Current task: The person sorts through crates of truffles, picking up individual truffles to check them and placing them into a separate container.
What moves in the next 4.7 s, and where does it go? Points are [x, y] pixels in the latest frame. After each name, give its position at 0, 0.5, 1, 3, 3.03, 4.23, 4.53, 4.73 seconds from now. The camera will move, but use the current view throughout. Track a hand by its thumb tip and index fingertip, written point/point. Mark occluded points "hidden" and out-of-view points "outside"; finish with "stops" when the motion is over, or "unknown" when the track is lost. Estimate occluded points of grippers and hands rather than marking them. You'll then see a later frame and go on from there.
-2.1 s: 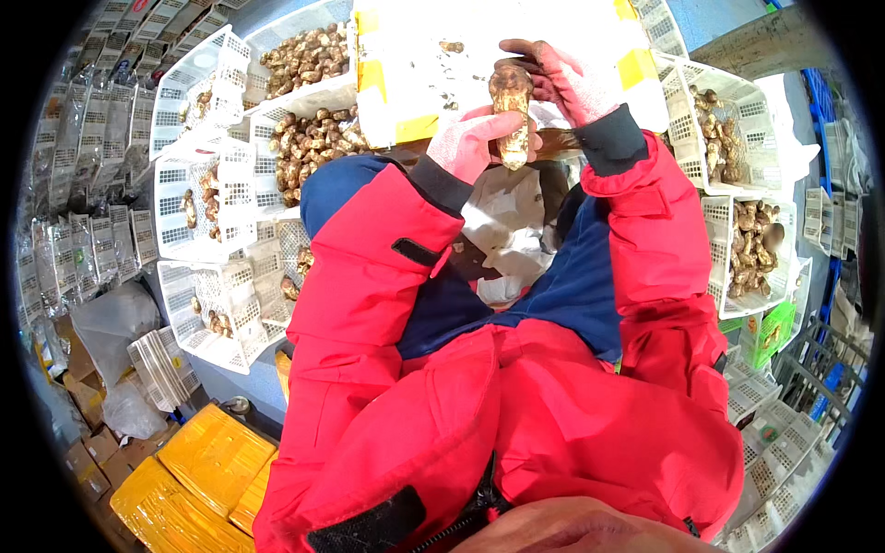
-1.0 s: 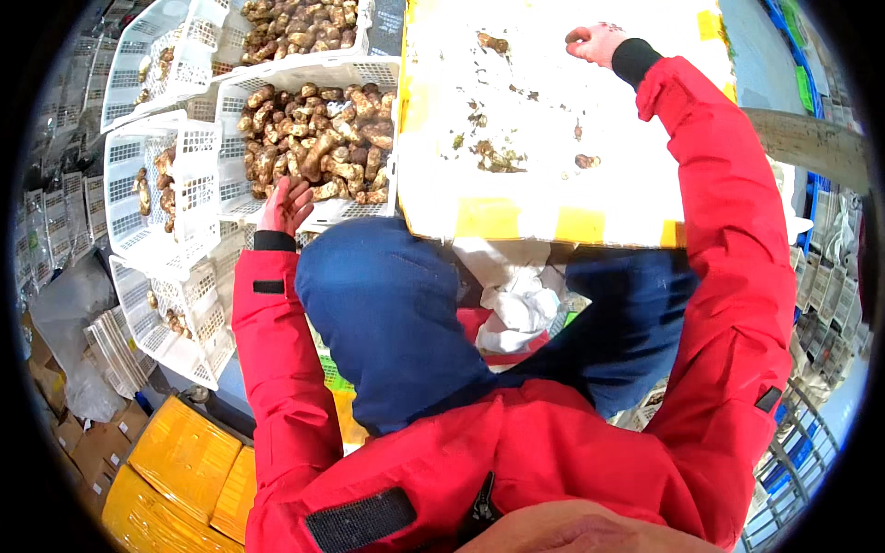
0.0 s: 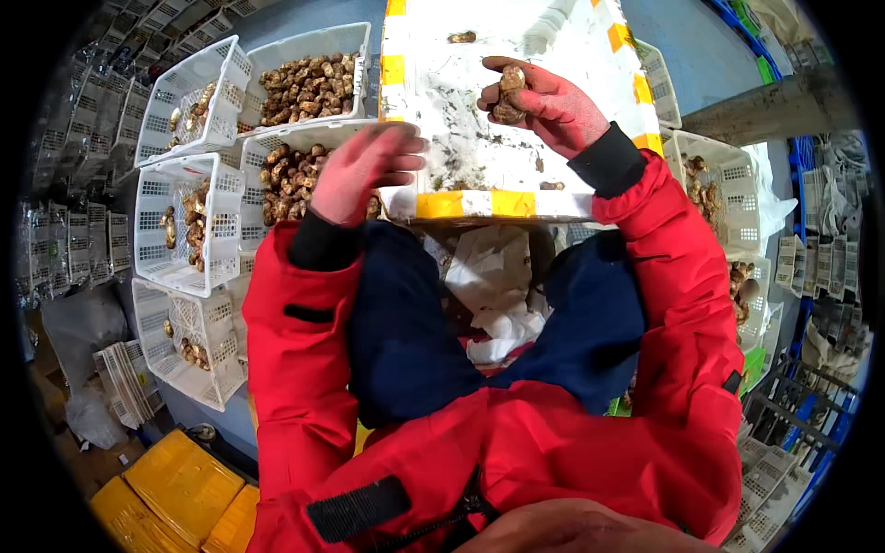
brown-capped mushroom: [510, 94] [495, 139] [522, 134] [536, 130] [536, 129] [725, 197] hidden hidden
left hand: [385, 131]/[406, 129] [492, 146]/[475, 116] [499, 152]/[485, 125] [488, 138]/[502, 142] [489, 139]/[503, 142] [385, 78]/[407, 106] [419, 153]/[429, 129] [417, 171]/[435, 152]
right hand: [525, 89]/[492, 66] [531, 157]/[531, 99] [522, 156]/[515, 105] [532, 149]/[526, 97] [531, 148]/[527, 97] [735, 175]/[719, 160] [528, 19]/[521, 17] [493, 28]/[497, 37]

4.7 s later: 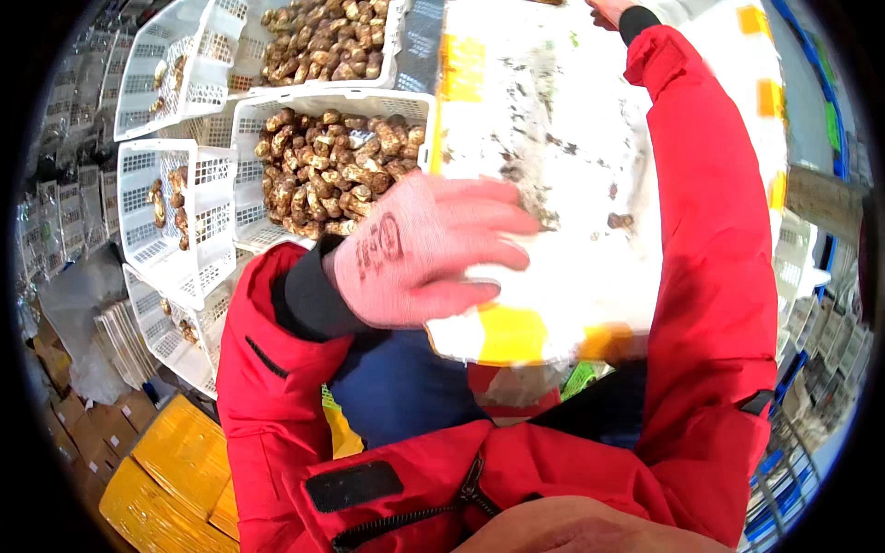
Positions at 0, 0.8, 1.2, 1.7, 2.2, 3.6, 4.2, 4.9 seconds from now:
brown-capped mushroom: hidden outside [645, 112] [659, 348] [627, 331] [322, 107] hidden hidden
white paper liner sheet: [567, 145] [567, 145] [567, 145] [567, 145] [567, 145] [567, 145] [537, 152] [577, 130]
left hand: [475, 282]/[508, 257] [471, 244]/[503, 239] [579, 180]/[558, 129] [608, 342]/[634, 346] [582, 304]/[609, 334] [286, 163]/[354, 136] [316, 163]/[342, 158] [319, 176]/[342, 169]
right hand: outside/[578, 8] outside [679, 129]/[675, 47] [673, 421]/[698, 301] [635, 396]/[671, 276] [707, 207]/[688, 137] [535, 201]/[510, 195] [578, 103]/[572, 87]

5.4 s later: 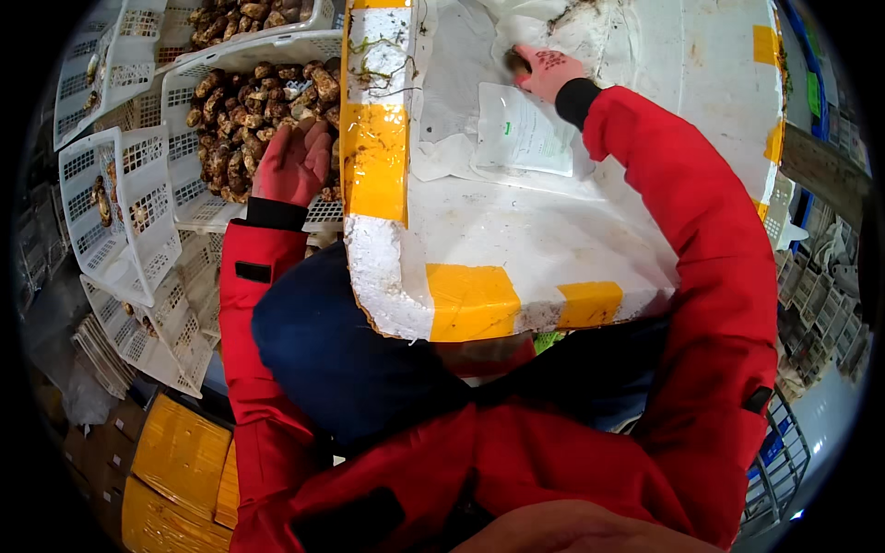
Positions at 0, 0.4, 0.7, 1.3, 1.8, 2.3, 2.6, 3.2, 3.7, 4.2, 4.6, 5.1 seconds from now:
small brown mushroom: [517, 62] [589, 48] [550, 272] [550, 272] [461, 141] hidden hidden hidden [765, 498] [786, 298] hidden hidden
white ice pack with fine green print: [526, 131] [526, 131] hidden hidden hidden hidden hidden hidden hidden hidden hidden [498, 116]
left hand: [279, 134]/[304, 120] [200, 126]/[239, 97] [259, 197]/[455, 82] [163, 215]/[200, 127] [215, 155]/[317, 75] [547, 236]/[591, 217] [598, 268]/[606, 205] [559, 226]/[554, 153] [489, 182]/[497, 125] [460, 176]/[469, 106] [128, 208]/[208, 106] [144, 173]/[217, 98]
right hand: [520, 74]/[524, 53] [595, 45]/[574, 3] [671, 85]/[650, 43] [487, 96]/[473, 83] [460, 100]/[439, 82] [725, 285]/[712, 142] [647, 339]/[724, 229] [681, 273]/[686, 192] [771, 285]/[790, 198] [778, 254]/[790, 218] [763, 127]/[752, 91] [467, 163]/[458, 148]

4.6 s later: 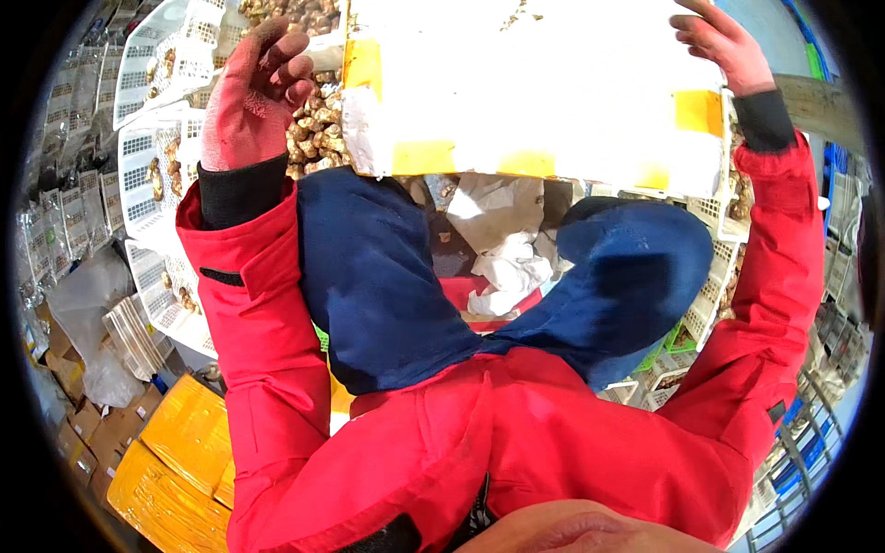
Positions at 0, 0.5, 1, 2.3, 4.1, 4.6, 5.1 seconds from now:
white paper liner sheet: [523, 17] [523, 17] [523, 17] hidden [503, 58] [510, 15] [517, 5]
white ice pack with fine green print: hidden [494, 95] [512, 106] [227, 92] hidden hidden hidden
left hand: [249, 48]/[290, 28] [245, 62]/[290, 35] [262, 56]/[312, 43] [245, 371]/[190, 250] [306, 304]/[305, 294] [312, 299]/[313, 291] [311, 303]/[316, 294]
right hand: [687, 28]/[673, 8] [473, 135]/[465, 125] [506, 99]/[504, 77] unknown

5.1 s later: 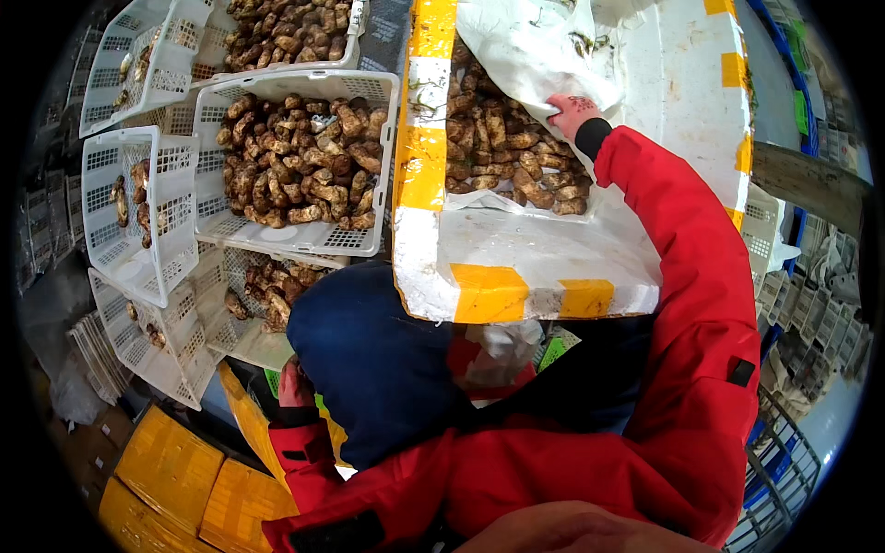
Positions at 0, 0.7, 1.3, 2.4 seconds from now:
white paper liner sheet: [539, 55] [542, 150] [527, 146] [537, 150]
right hand: [553, 119]/[550, 104] [518, 140]/[510, 137] [526, 175]/[525, 170] [549, 96]/[551, 72]

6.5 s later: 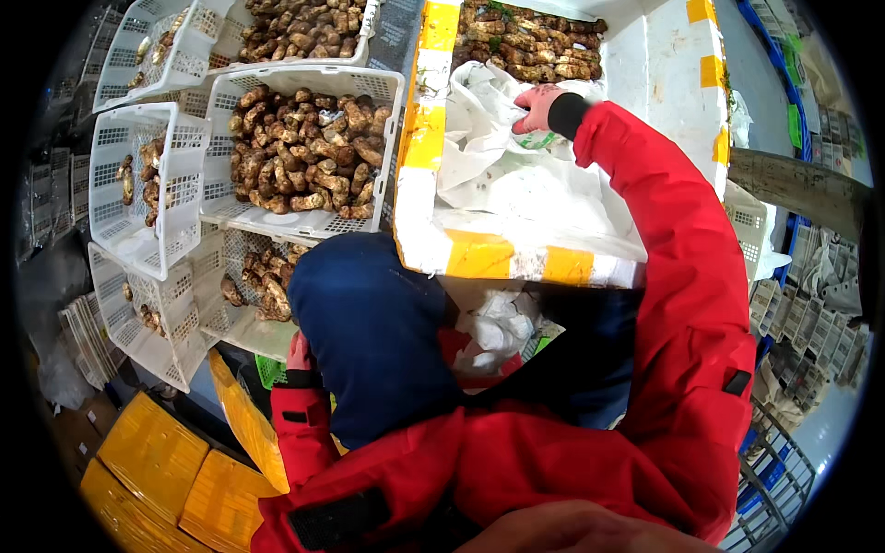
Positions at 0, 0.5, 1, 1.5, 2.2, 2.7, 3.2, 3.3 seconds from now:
white paper liner sheet: [512, 166] [499, 166] [506, 158] [506, 158] [506, 158] [520, 128] [543, 102] [635, 79]
white ice pack with bold green lettering: [542, 140] [542, 140] [534, 131] [731, 81] [560, 116] [370, 58] [382, 48] [405, 52]
left hand: [301, 335]/[307, 327] [310, 332]/[313, 321] [309, 336]/[310, 322] [297, 322]/[292, 306] [407, 67]/[437, 22] [271, 32]/[315, 3] [289, 37]/outside [307, 40]/outside
right hand: [516, 131]/[516, 102] [486, 115]/[479, 100] [521, 99]/[527, 96] [800, 94]/[796, 85] outside [530, 103]/[531, 97] [608, 79]/[609, 78] [665, 67]/[661, 56]

